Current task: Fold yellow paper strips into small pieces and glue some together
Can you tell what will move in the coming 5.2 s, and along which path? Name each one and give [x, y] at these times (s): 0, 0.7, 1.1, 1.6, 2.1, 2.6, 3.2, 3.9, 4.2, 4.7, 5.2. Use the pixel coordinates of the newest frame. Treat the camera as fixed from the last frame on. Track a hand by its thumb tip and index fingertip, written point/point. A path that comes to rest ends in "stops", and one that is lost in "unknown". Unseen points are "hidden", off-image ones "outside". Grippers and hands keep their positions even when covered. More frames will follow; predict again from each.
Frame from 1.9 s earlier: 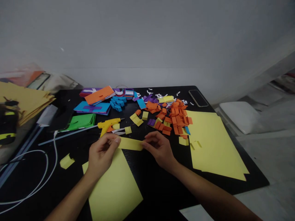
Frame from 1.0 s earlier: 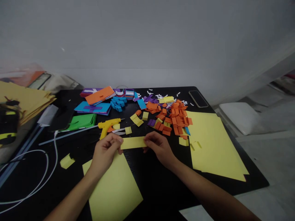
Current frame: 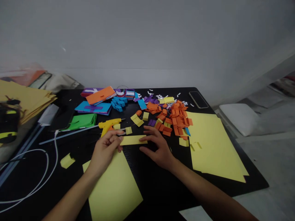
yellow paper strip: [133, 140] [136, 141] [137, 143] [136, 141] [136, 140] [135, 140] [135, 138] [137, 158] [134, 168] [135, 170] [135, 167]
left hand: [124, 136]/[124, 133] [126, 138]/[128, 140] [129, 142]/[128, 145] [128, 139]/[126, 144] [126, 139]/[125, 143] [126, 138]/[124, 143] [125, 138]/[123, 143] [136, 153]/[132, 159] [136, 148]/[134, 154] [137, 152]/[135, 157] [137, 149]/[134, 155]
right hand: [140, 148]/[140, 142] [143, 141]/[143, 141] [142, 141]/[143, 142] [145, 138]/[145, 140] [145, 137]/[145, 141] [144, 137]/[144, 141] [144, 137]/[144, 141] [140, 144]/[142, 147] [136, 152]/[139, 154] [138, 154]/[139, 155] [140, 148]/[141, 149]

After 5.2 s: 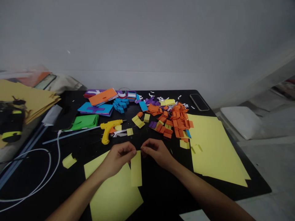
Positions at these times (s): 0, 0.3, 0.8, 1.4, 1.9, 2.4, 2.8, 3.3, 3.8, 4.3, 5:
yellow paper strip: [136, 168] [137, 171] [139, 157] [138, 160] [137, 162] [137, 163] [137, 162] [138, 158] [140, 164] [140, 162] [140, 161]
left hand: [138, 151]/[135, 156] [140, 152]/[137, 157] [133, 143]/[133, 148] [136, 146]/[134, 150] [134, 145]/[133, 150] [135, 145]/[133, 150] [135, 145]/[132, 151] [133, 143]/[131, 151] [138, 148]/[136, 155] [136, 147]/[133, 154] [134, 144]/[136, 147]
right hand: [141, 149]/[142, 150] [139, 153]/[140, 155] [137, 153]/[139, 157] [137, 157]/[137, 160] [137, 157]/[137, 163] [137, 156]/[138, 163] [137, 157]/[137, 163] [138, 153]/[140, 160] [138, 149]/[141, 154] [141, 150]/[138, 143] [142, 150]/[139, 145]

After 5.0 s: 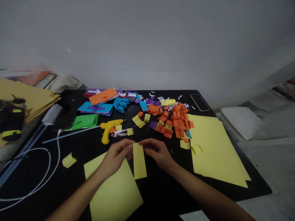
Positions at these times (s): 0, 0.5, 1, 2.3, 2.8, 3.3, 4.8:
yellow paper strip: [140, 161] [138, 158] [140, 158] [138, 155] [139, 154] [139, 161] [135, 164]
left hand: [134, 144]/[136, 147] [135, 149]/[137, 141] [136, 149]/[137, 141] [136, 147]/[136, 148] [136, 147]/[135, 145] [134, 148]/[136, 148] [136, 148]/[137, 147]
right hand: [143, 150]/[139, 145] [142, 150]/[139, 144] [142, 148]/[140, 143] [140, 148]/[139, 149] [140, 148]/[140, 148] [141, 149]/[141, 148] [138, 155]/[138, 150]

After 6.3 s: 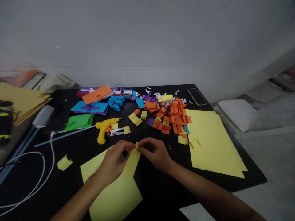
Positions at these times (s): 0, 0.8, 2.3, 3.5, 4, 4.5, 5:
yellow paper strip: [132, 161] [132, 162] [140, 159] [140, 164] [140, 166] [138, 173] [140, 173]
left hand: [134, 153]/[135, 150] [134, 145]/[132, 148] [136, 146]/[134, 145] [136, 148]/[135, 148] [135, 148]/[135, 148] [129, 161]/[144, 155] [129, 165]/[138, 159]
right hand: [137, 148]/[137, 147] [137, 149]/[136, 147] [139, 147]/[138, 149] [138, 151]/[136, 149] [138, 151]/[136, 150] [135, 156]/[136, 149] [135, 159]/[135, 156]

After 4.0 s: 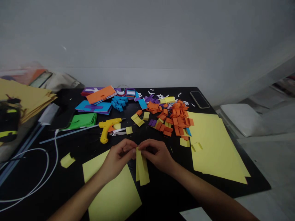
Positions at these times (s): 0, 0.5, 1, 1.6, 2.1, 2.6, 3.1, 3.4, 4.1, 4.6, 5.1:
yellow paper strip: [142, 166] [140, 174] [142, 174] [141, 166] [142, 168] [141, 167] [141, 167] [140, 167] [141, 164] [141, 165] [140, 166]
left hand: [137, 149]/[137, 148] [131, 161]/[146, 156] [131, 165]/[140, 160] [136, 157]/[139, 154] [134, 156]/[140, 152] [135, 155]/[136, 152] [134, 153]/[136, 153] [134, 152]/[135, 153] [134, 155]/[138, 152] stops
right hand: [140, 152]/[138, 151] [137, 156]/[137, 150] [137, 160]/[137, 156] [138, 154]/[139, 151] [138, 153]/[139, 149] [138, 151]/[140, 148] [139, 150]/[138, 148] [138, 150]/[138, 148] [139, 152]/[139, 148] [139, 154]/[139, 151] [138, 155]/[138, 152]

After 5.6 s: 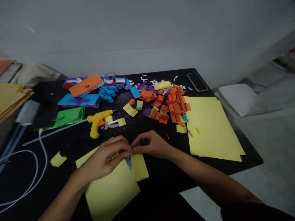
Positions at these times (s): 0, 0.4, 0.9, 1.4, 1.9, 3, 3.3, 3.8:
yellow paper strip: [139, 166] [138, 168] [139, 161] [139, 161] [136, 163] [136, 161] [136, 160] [135, 165]
left hand: [128, 152]/[132, 154] [127, 152]/[129, 156] [126, 151]/[130, 153] [127, 150]/[130, 153] [126, 150]/[131, 152] [128, 156]/[134, 144] [129, 152]/[131, 148] [132, 149]/[124, 156]
right hand: [131, 153]/[131, 149] [132, 157]/[130, 151] [133, 149]/[130, 142] [131, 146]/[131, 144] [132, 147]/[131, 144] [131, 150]/[134, 141] [131, 152]/[133, 143] [132, 148]/[130, 147]

